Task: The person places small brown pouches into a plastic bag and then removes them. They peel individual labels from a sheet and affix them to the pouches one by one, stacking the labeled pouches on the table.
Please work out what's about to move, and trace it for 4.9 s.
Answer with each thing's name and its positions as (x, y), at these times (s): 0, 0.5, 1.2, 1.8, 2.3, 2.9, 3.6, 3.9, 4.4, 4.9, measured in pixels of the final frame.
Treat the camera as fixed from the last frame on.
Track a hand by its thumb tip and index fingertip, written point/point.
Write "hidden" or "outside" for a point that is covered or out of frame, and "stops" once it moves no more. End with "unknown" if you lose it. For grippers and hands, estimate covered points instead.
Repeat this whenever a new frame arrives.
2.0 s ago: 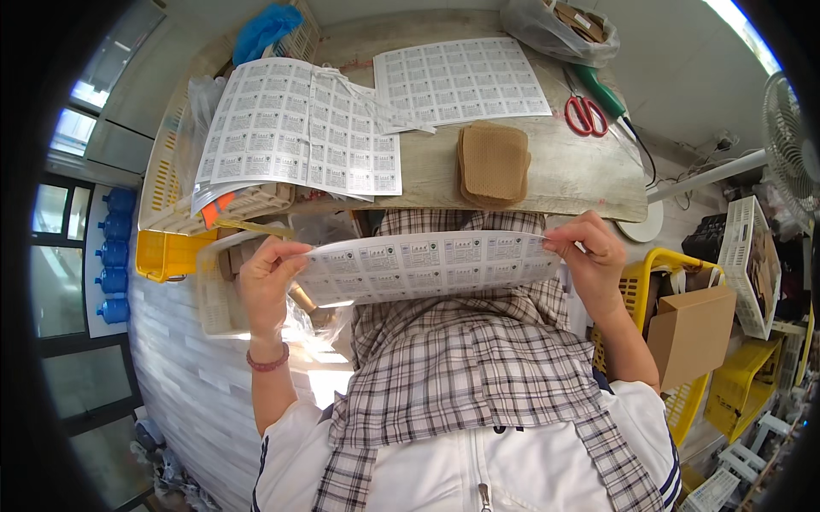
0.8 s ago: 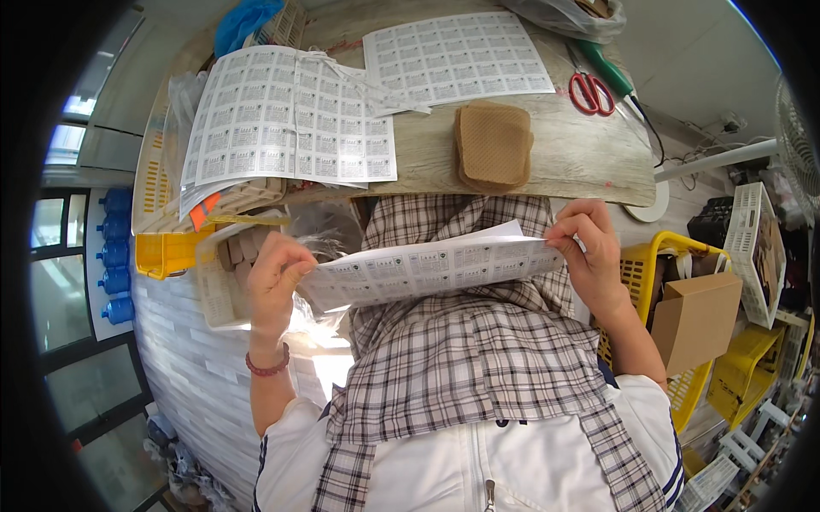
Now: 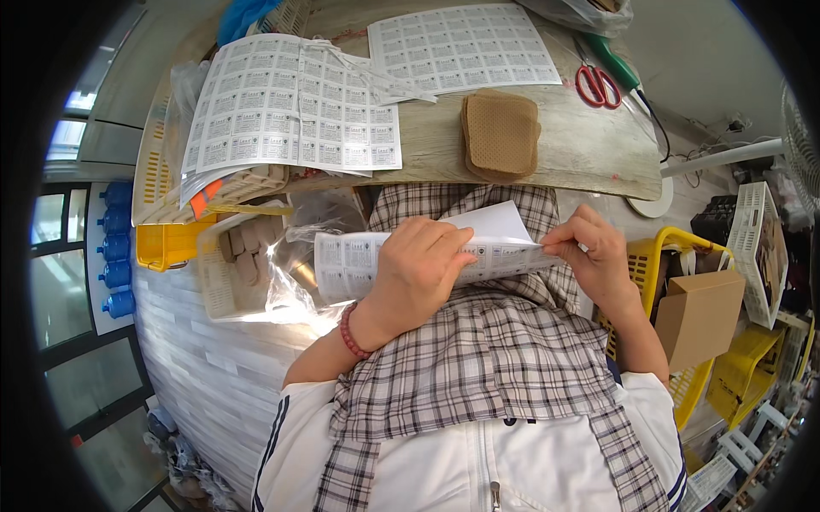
white label sheet: (471, 253) (483, 252) (464, 254) (451, 245) (425, 258) (401, 265) (415, 262) (419, 264) (435, 250) (459, 240)
left hand: (470, 258)/(470, 236) (472, 256)/(465, 259) (451, 258)/(453, 246) (433, 250)/(435, 228) (413, 265)/(409, 257) (359, 266)/(362, 263) (331, 259)/(330, 251) (393, 259)/(401, 243) (349, 241)/(354, 235) (467, 204)/(470, 197)
right hand: (548, 247)/(550, 238) (560, 240)/(557, 224) (528, 243)/(525, 241) (484, 250)/(490, 246) (449, 254)/(450, 246) (439, 245)/(440, 244) (435, 247)/(438, 239) (420, 250)/(426, 242) (519, 224)/(518, 217) (520, 205)/(519, 194)

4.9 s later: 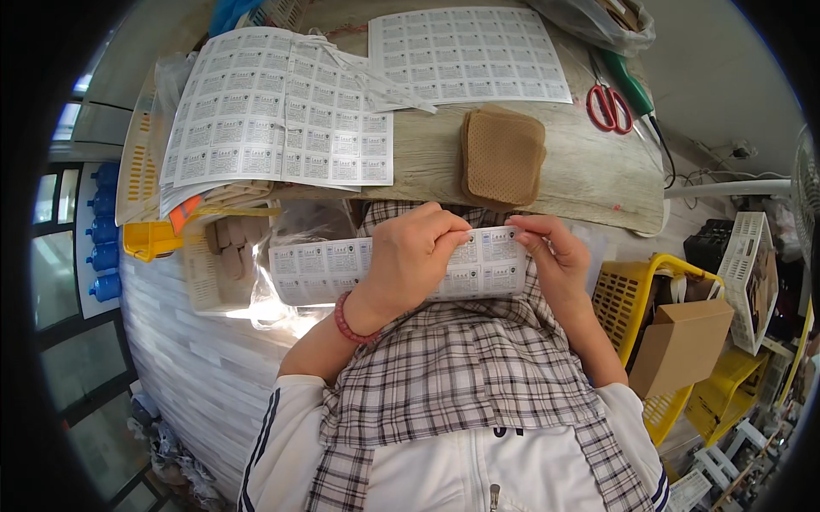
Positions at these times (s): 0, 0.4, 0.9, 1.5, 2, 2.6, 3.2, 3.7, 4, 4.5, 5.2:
white label sheet: (448, 271) (458, 265) (457, 265) (374, 244) (399, 235) (404, 231) (407, 229) (403, 238) (403, 233) (400, 243) (395, 260)
brown mesh pouch: (504, 155) (504, 155) (504, 155) (504, 155) (504, 155) (504, 155) (504, 155) (504, 155) (504, 155) (514, 158) (559, 168)
small white label: hidden (505, 240) (502, 242) (514, 275) (510, 161) (510, 163) (507, 159) (504, 166) (505, 164) (516, 157) (558, 172)
left hand: (459, 234)/(463, 227) (467, 227)/(472, 223) (471, 229)/(473, 223) (468, 216)/(464, 216) (487, 221)/(494, 211) (492, 222)/(496, 208) (487, 213)/(491, 210) (487, 220)/(492, 211) (490, 214)/(488, 212) (491, 217)/(488, 214) (492, 235)/(488, 236)
right hand: (515, 236)/(515, 225) (524, 234)/(525, 222) (524, 236)/(528, 229) (539, 256)/(542, 259) (529, 148)/(530, 151) (525, 150)/(527, 153) (524, 152)/(527, 151) (520, 157)/(527, 135) (524, 154)/(530, 137) (543, 151)/(541, 145) (556, 168)/(553, 142)

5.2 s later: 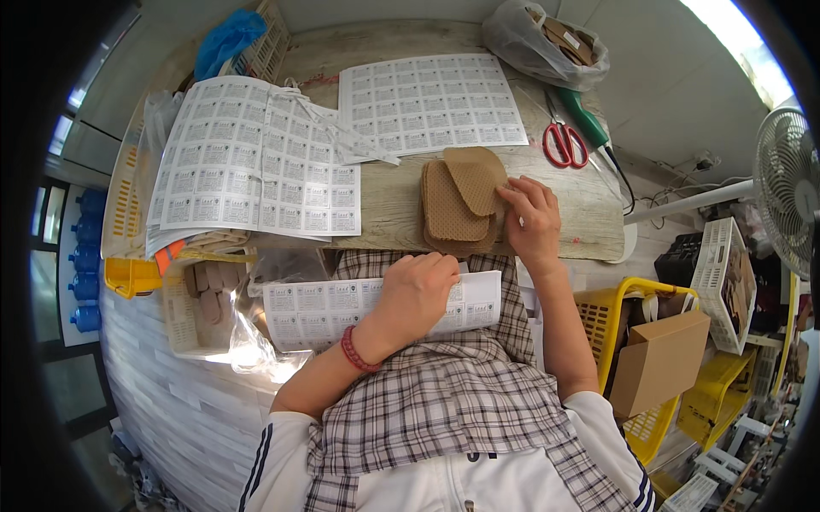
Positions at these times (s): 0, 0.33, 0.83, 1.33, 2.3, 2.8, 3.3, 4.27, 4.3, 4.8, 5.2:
white label sheet: (365, 305) (368, 310) (352, 309) (420, 306) (372, 262) (376, 262) (377, 261) (376, 268) (376, 268) (366, 277) (421, 297)
brown mesh pouch: (515, 208) (539, 212) stops
brown mesh pouch: (477, 179) (464, 198) (464, 198) (464, 198) (464, 198) (464, 198) (464, 198) (467, 205) (467, 204) (538, 199) (538, 199)
small white label: (514, 212) (534, 218) (534, 218) (534, 218) (534, 218) (534, 218) (534, 218) hidden hidden hidden hidden
small white label: hidden hidden hidden (453, 284) (477, 201) (473, 205) (471, 204) (468, 204) (468, 203) (539, 197) (539, 197)
left hand: (454, 277)/(450, 278) (450, 290)/(447, 290) (446, 276)/(448, 266) (428, 272)/(429, 269) (451, 248)/(452, 242) (450, 250)/(452, 245) (445, 251)/(447, 250) (447, 253)/(447, 252) (448, 253)/(447, 252) (442, 251)/(439, 252) (422, 259)/(422, 256)
right hand: (513, 208)/(508, 184) (481, 230)/(466, 217) (469, 284)/(470, 273) (480, 283)/(471, 267) (494, 191)/(494, 191) (487, 191)/(487, 193) (485, 193)/(486, 193) (496, 185)/(500, 178) (497, 184)/(500, 177) (573, 183)/(578, 170) (455, 269)/(458, 255)

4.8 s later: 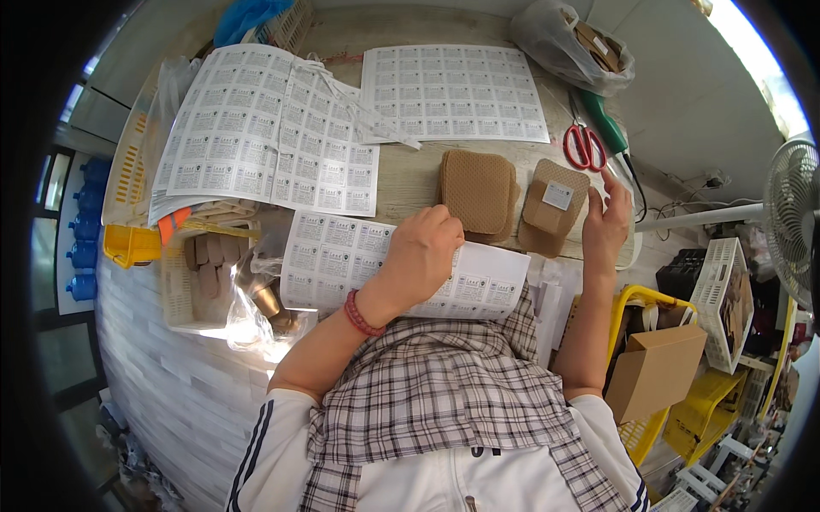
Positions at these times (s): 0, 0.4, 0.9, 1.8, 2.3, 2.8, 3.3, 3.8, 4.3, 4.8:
white label sheet: (378, 260) (433, 285) (429, 286) (387, 255) (390, 253) (392, 247) (461, 276) (444, 271) (442, 271) (435, 272)
small white label: hidden hidden (455, 261) (485, 190) (486, 192) (483, 193) (470, 192) (462, 180) (460, 176) (472, 169)
left hand: (458, 240)/(454, 241) (438, 246)/(437, 244) (434, 246)/(433, 245) (460, 240)/(462, 237) (457, 239)/(461, 237) (459, 240)/(461, 238) (455, 244)/(456, 241) (448, 235)/(446, 235) (444, 233)/(441, 233) (440, 235)/(438, 234)
right hand: (593, 187)/(598, 174) (468, 260)/(474, 246) (475, 258)/(478, 253) (500, 177)/(500, 177) (498, 180)/(500, 179) (497, 181)/(500, 180) (492, 187)/(504, 149) (482, 174)/(487, 160) (483, 167)/(487, 162) (497, 160)/(503, 150)

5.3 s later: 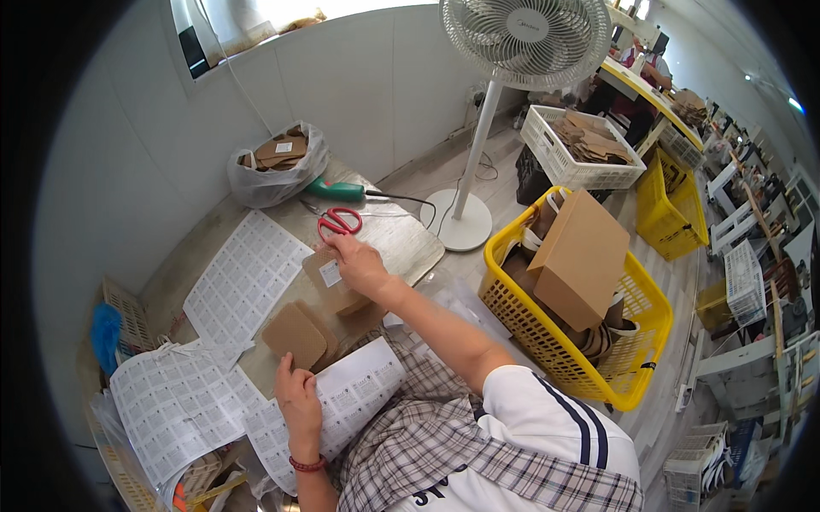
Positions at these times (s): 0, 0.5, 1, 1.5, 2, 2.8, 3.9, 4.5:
white label sheet: (333, 399) (336, 416) (334, 419) (335, 417) (334, 399) (337, 395) (346, 392) (343, 400)
brown mesh pouch: (296, 335) (296, 335) (296, 335) (296, 335) (296, 335) (296, 335) (299, 337) (328, 281)
small white label: hidden hidden (331, 389) (335, 387) (307, 323) (305, 327) (302, 331) (328, 272)
left hand: (309, 382)/(308, 382) (313, 397)/(310, 393) (309, 398)/(308, 393) (310, 399)/(312, 397) (310, 380)/(309, 379) (312, 380)/(312, 374) stops
right hand: (333, 255)/(328, 241) (331, 393)/(321, 384) (335, 377)/(326, 372) (338, 375)/(335, 375) (307, 311)/(309, 310) (303, 314)/(304, 312) (302, 313)/(296, 307) (332, 259)/(330, 249)

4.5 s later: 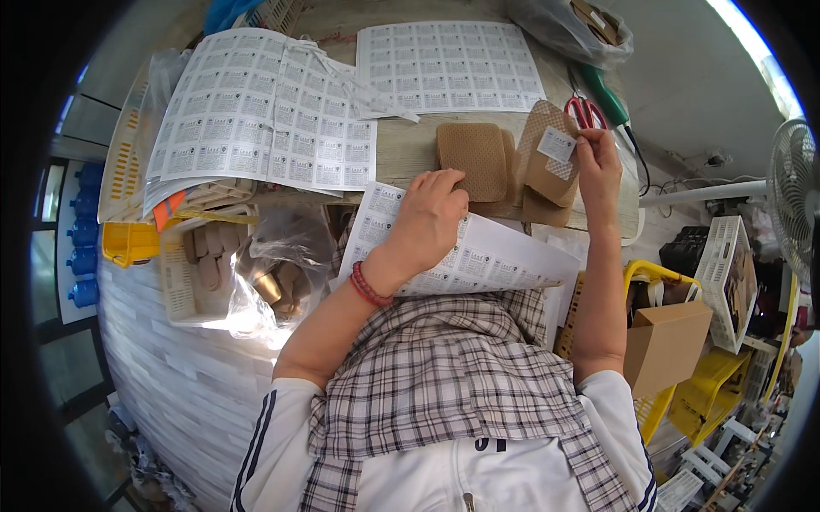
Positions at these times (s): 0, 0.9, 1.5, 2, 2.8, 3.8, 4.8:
white label sheet: (461, 256) (433, 271) (444, 268) (448, 267) (466, 249) (470, 251) (474, 261)
brown mesh pouch: (551, 151) (556, 170) (556, 170) (556, 170) (556, 170) (556, 170) hidden
small white label: (556, 145) (558, 171) (558, 171) (558, 171) (558, 171) (558, 171) hidden
small white label: hidden (436, 245) (441, 242) (458, 229) (479, 156) (474, 158) (488, 150)
left hand: (463, 210)/(458, 210) (413, 232)/(412, 227) (418, 230)/(417, 227) (427, 225)/(428, 221) (455, 212)/(456, 210) (454, 212)/(456, 209) (457, 217)/(454, 216)
right hand: (574, 142)/(579, 132) (463, 237)/(461, 228) (464, 239)/(462, 230) (467, 240)/(470, 239) (494, 147)/(496, 148) (486, 152)/(492, 139) (514, 136)/(511, 133)

